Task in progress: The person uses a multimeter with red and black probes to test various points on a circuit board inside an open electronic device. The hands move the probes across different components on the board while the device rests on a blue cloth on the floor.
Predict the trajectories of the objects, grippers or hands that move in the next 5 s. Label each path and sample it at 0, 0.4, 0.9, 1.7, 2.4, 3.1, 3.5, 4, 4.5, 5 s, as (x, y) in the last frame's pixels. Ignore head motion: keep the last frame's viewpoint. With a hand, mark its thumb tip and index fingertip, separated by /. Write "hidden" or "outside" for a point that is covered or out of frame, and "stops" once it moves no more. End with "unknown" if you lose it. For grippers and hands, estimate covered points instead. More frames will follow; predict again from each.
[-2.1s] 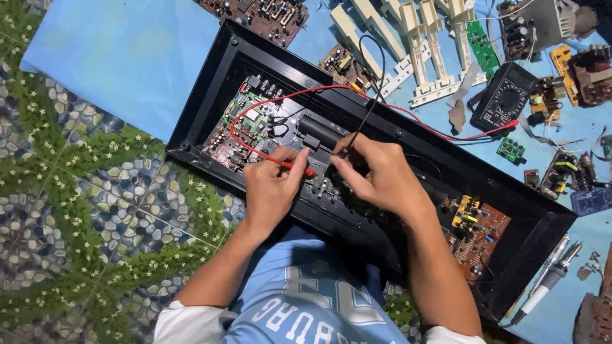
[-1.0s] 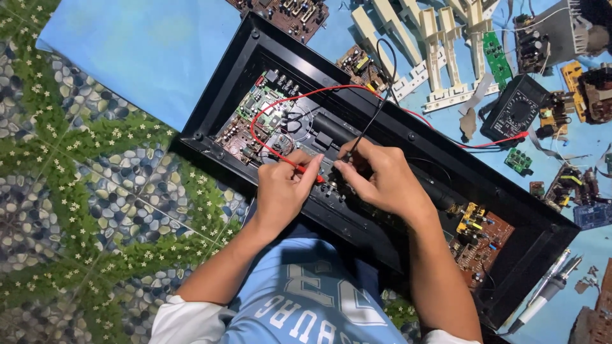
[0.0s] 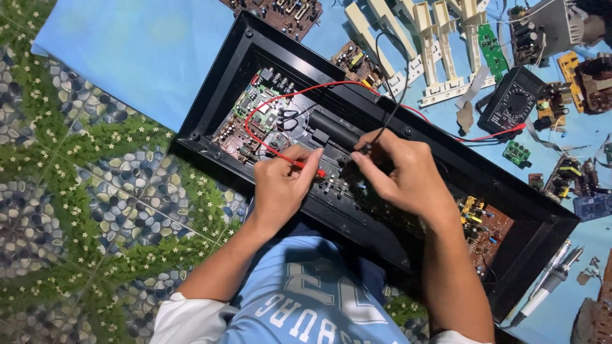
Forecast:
red multimeter probe: (306, 167) (321, 169) (322, 168) (322, 170) (321, 169) (334, 162) (337, 160) (333, 156) stops
black multimeter probe: (363, 151) (367, 159) (364, 161) (366, 160) (369, 159) (374, 156) stops
left hand: (322, 153)/(315, 167) (336, 155)/(327, 170) (337, 155)/(328, 169) (337, 157)/(328, 171) (335, 155)/(326, 169) (349, 149)/(341, 164) (353, 147)/(342, 162) (350, 144)/(336, 159) stops

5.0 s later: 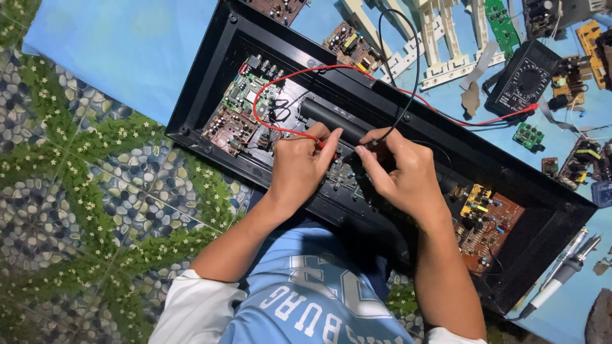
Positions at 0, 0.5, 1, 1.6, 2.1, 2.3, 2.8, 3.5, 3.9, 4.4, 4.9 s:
red multimeter probe: (324, 146) (322, 147) (322, 147) (320, 148) (316, 156) (317, 156) (318, 156) (324, 155) stops
black multimeter probe: (371, 145) (369, 146) (369, 146) (369, 148) (360, 154) (359, 154) (360, 153) (376, 150) (370, 149) stops
right hand: (364, 151)/(365, 143) (364, 151)/(364, 143) (362, 152)/(363, 143) (362, 154)/(363, 145) (355, 160)/(356, 152) (353, 162)/(354, 153) (354, 161)/(355, 152) (369, 156)/(369, 148) (366, 155)/(364, 147) stops

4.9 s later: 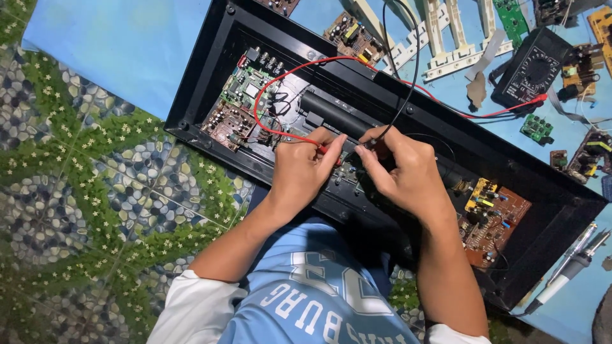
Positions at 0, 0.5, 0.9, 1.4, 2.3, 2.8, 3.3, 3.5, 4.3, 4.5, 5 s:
left hand: (347, 139)/(335, 156) (345, 138)/(333, 155) (346, 138)/(333, 153) (345, 139)/(333, 156) (334, 134)/(322, 152) (334, 138)/(321, 156) (335, 138)/(321, 155) (336, 139)/(321, 155) (338, 138)/(324, 156) stops
right hand: (366, 151)/(366, 143) (365, 150)/(365, 142) (364, 150)/(364, 141) (364, 149)/(364, 141) (365, 151)/(367, 143) (354, 155)/(355, 147) (355, 152)/(357, 144) stops

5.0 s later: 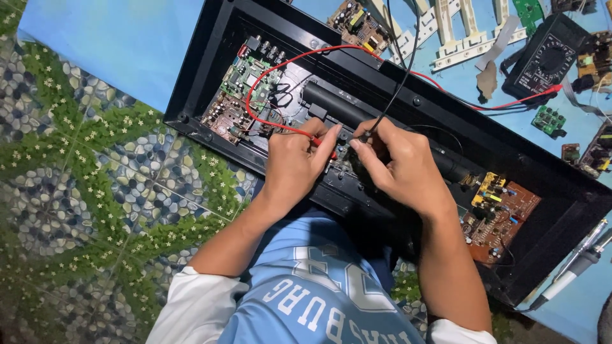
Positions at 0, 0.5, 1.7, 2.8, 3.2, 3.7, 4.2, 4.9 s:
red multimeter probe: (321, 146) (322, 146) (336, 144) (335, 143) (334, 146) stops
black multimeter probe: (363, 138) (364, 139) (382, 135) (381, 136) (380, 138) (373, 142) stops
left hand: (342, 132)/(328, 150) (342, 133)/(329, 151) (356, 128)/(344, 146) (354, 127)/(345, 145) (353, 131)/(341, 149) (353, 139)/(338, 155) (355, 139)/(341, 156) (357, 135)/(342, 152)
right hand: (361, 145)/(358, 134) (361, 147)/(359, 136) (377, 141)/(377, 134) (377, 143)/(375, 134) (377, 145)/(375, 136) (370, 150)/(368, 139) stops

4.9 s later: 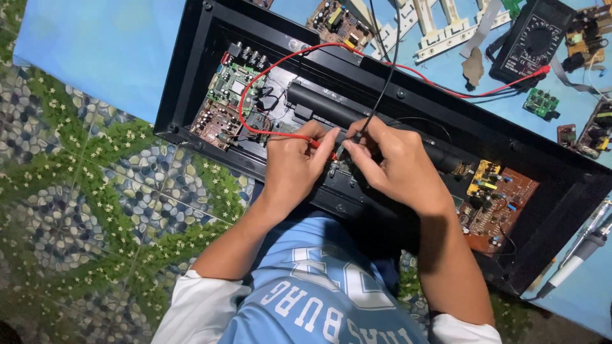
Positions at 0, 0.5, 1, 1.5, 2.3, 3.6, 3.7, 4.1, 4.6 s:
red multimeter probe: (320, 148) (321, 147) (324, 147) (330, 148) (337, 141) (338, 145) (339, 146) (340, 152) (338, 153)
black multimeter probe: (356, 139) (357, 139) (359, 139) (360, 139) (362, 138) (370, 136) stops
left hand: (339, 134)/(327, 152) (338, 132)/(326, 149) (342, 132)/(330, 151) (347, 135)/(335, 154) (354, 121)/(335, 142) (355, 128)/(342, 148) (356, 130)/(344, 150) (358, 135)/(349, 151) (356, 136)/(347, 154)
right hand: (354, 146)/(351, 135) (355, 147)/(354, 136) (358, 147)/(355, 134) (359, 149)/(356, 138) (361, 147)/(358, 136) (368, 146)/(367, 134) stops

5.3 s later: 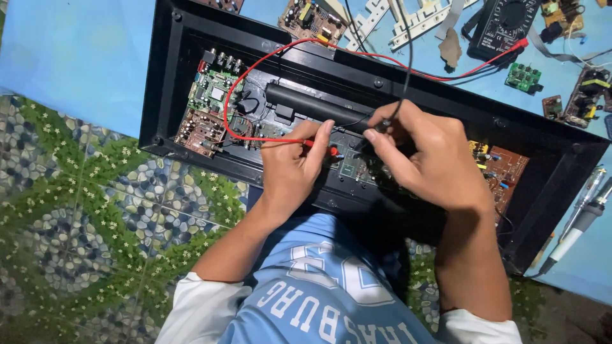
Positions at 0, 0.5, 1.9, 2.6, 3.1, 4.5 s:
red multimeter probe: (318, 146) (332, 152) stops
black multimeter probe: (381, 126) (391, 140) stops
left hand: (328, 128)/(326, 144) (348, 134)/(344, 149) (352, 136)/(347, 153) (347, 135)/(345, 150) (345, 134)/(344, 150) (351, 132)/(349, 147)
right hand: (374, 137)/(376, 123) (383, 147)/(382, 136) (385, 144)/(385, 134) stops

